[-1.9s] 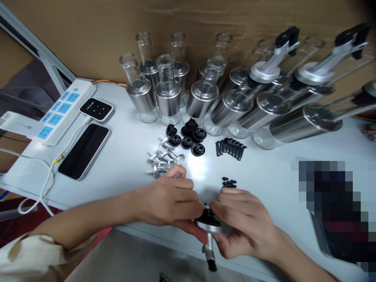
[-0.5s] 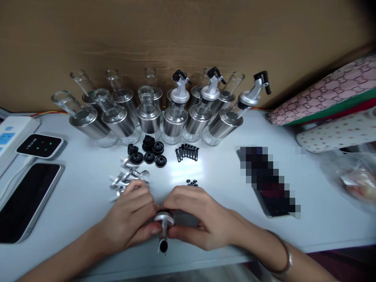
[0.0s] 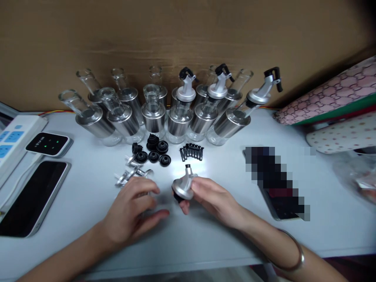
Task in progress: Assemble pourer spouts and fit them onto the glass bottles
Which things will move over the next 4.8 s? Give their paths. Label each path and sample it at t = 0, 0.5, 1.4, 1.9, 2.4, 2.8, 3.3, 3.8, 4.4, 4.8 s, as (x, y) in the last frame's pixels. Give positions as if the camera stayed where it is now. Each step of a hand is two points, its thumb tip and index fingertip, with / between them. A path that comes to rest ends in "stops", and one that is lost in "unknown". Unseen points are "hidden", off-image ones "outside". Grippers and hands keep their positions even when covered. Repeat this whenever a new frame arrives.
silver pourer spout with black stopper: (184, 186) (176, 206) (171, 205) (173, 203) (176, 203) (176, 203) (175, 201) (172, 198) stops
black plastic spout lever: (201, 154) (201, 154) (201, 154) (199, 156) (199, 157) (201, 159) (186, 167) (179, 179) (178, 183) (177, 183)
left hand: (164, 211)/(158, 209) (169, 225)/(176, 207) (169, 212)/(174, 207) (169, 208)/(175, 204) (169, 210)/(179, 206) (169, 210)/(178, 204) (173, 208)/(173, 195) (168, 210)/(173, 197) stops
right hand: (187, 189)/(178, 201) (176, 198)/(185, 219) (198, 159)/(197, 148) (199, 158)/(198, 155) (198, 158)/(199, 160) (203, 156)/(204, 158) (195, 168)/(195, 173) (188, 183)/(187, 188) (182, 189)/(185, 195) (182, 190)/(183, 192)

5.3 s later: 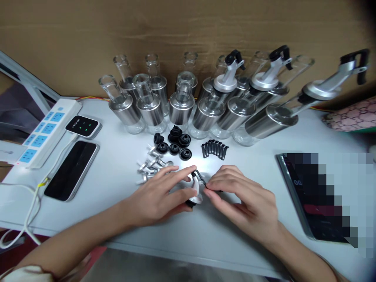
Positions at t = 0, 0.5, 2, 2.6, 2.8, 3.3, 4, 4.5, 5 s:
silver pourer spout with black stopper: (195, 192) (196, 196) (198, 196) (190, 204) (187, 206) (183, 213) (185, 219) (186, 221) (186, 222)
black plastic spout lever: (200, 178) (202, 181) (205, 182) (198, 193) (195, 196) (195, 204) (197, 212) (198, 216) (199, 216)
left hand: (190, 205)/(193, 193) (192, 213)/(194, 196) (192, 208)/(194, 196) (185, 216)/(185, 208) (181, 216)/(181, 210) (182, 221)/(186, 214) (194, 253)/(190, 223) (191, 247)/(185, 226) (191, 242)/(186, 225)
right hand: (207, 190)/(206, 193) (208, 190)/(213, 197) (204, 193)/(215, 208) (198, 205)/(218, 223) (195, 210)/(216, 226) (191, 210)/(193, 228) (198, 216)/(187, 216) (199, 216)/(186, 215) (201, 215)/(185, 216)

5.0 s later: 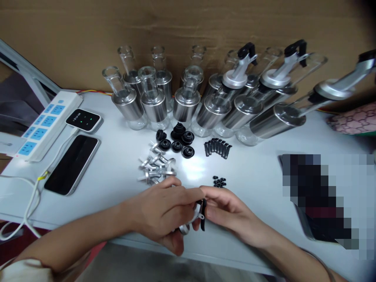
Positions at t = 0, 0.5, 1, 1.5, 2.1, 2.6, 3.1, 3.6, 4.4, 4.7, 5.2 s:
silver pourer spout with black stopper: (190, 219) (189, 215) (189, 214) (191, 214) (192, 214) (193, 212) (192, 214) (192, 216) (199, 211) (207, 204) (212, 200)
black plastic spout lever: (203, 214) (204, 211) (203, 210) (204, 211) (201, 209) (201, 209) (201, 210) (203, 211) (204, 199) (207, 200) (201, 193)
left hand: (195, 240)/(189, 222) (187, 223)/(186, 222) (187, 224)/(187, 222) (197, 241)/(190, 222) (198, 234)/(190, 221) (197, 237)/(188, 221) (198, 237)/(179, 224) (197, 237)/(174, 225) (200, 224)/(191, 213) (194, 205)/(200, 196) (192, 197)/(197, 190)
right hand: (206, 213)/(190, 213) (205, 208)/(188, 210) (204, 215)/(187, 207) (203, 219)/(195, 212) (197, 215)/(201, 212) (197, 211)/(191, 209) (202, 212)/(185, 206) (199, 227)/(183, 222) (200, 206)/(191, 217) (197, 202)/(193, 214) (195, 201)/(189, 197)

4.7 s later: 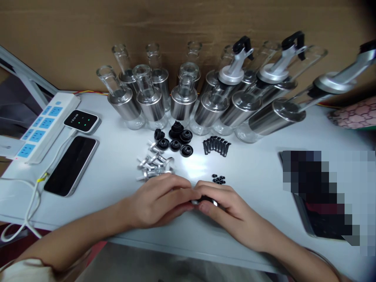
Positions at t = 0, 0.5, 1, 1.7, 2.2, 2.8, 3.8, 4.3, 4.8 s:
silver pourer spout with black stopper: (204, 203) (210, 198) (211, 204) (211, 205) (211, 206) (216, 212) (213, 213) (208, 216) (207, 212)
black plastic spout lever: (204, 199) (199, 192) (202, 202) (202, 204) (201, 204) (203, 211) (207, 211) (205, 216) (204, 212)
left hand: (191, 204)/(197, 195) (190, 196)/(195, 189) (193, 204)/(198, 197) (193, 205)/(197, 199) (192, 205)/(197, 197) (195, 216)/(200, 209) (197, 222)/(203, 216) (198, 224)/(208, 219) (197, 220)/(209, 213)
right hand: (194, 201)/(191, 213) (194, 200)/(188, 196) (190, 208)/(189, 207) (190, 209)/(191, 204) (190, 209)/(190, 204) (191, 218)/(202, 215) (195, 213)/(204, 223) (206, 210)/(215, 225) (206, 207)/(212, 221)

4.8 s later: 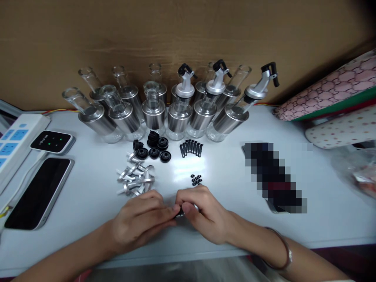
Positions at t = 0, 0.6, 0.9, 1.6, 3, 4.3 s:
silver pourer spout with black stopper: (183, 211) (187, 209) (189, 209) (188, 206) (185, 202) (188, 207)
black plastic spout lever: (180, 211) (179, 211) (180, 211) (177, 205) (173, 191) (179, 205)
left hand: (173, 221)/(183, 211) (173, 218)/(184, 210) (172, 218)/(184, 209) (174, 212)/(173, 210) (167, 200)/(171, 192) (168, 205)/(172, 203)
right hand: (182, 207)/(188, 219) (180, 207)/(189, 218) (179, 207)/(192, 218) (181, 201)/(189, 215) (176, 202)/(177, 208) (180, 214)/(176, 220)

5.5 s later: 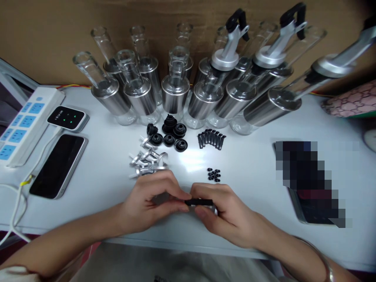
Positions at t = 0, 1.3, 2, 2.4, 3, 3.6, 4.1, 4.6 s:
silver pourer spout with black stopper: (207, 207) (205, 207) (201, 211) (202, 211) (201, 208) (204, 206) (200, 207) (203, 213)
black plastic spout lever: (199, 202) (199, 203) (197, 207) (199, 209) (195, 200) (195, 194) (195, 191) (196, 199)
left hand: (192, 205)/(189, 202) (189, 205)/(187, 204) (187, 210)/(187, 215) (188, 212)/(191, 215) (189, 209)/(192, 197) (187, 201)/(192, 191) (182, 195)/(192, 190) (178, 198)/(191, 197)
right hand: (193, 207)/(202, 216) (193, 205)/(199, 214) (203, 208)/(198, 219) (205, 211)/(202, 221) (202, 198)/(211, 214) (195, 189)/(197, 214) (195, 191)/(193, 212) (193, 191)/(191, 214)

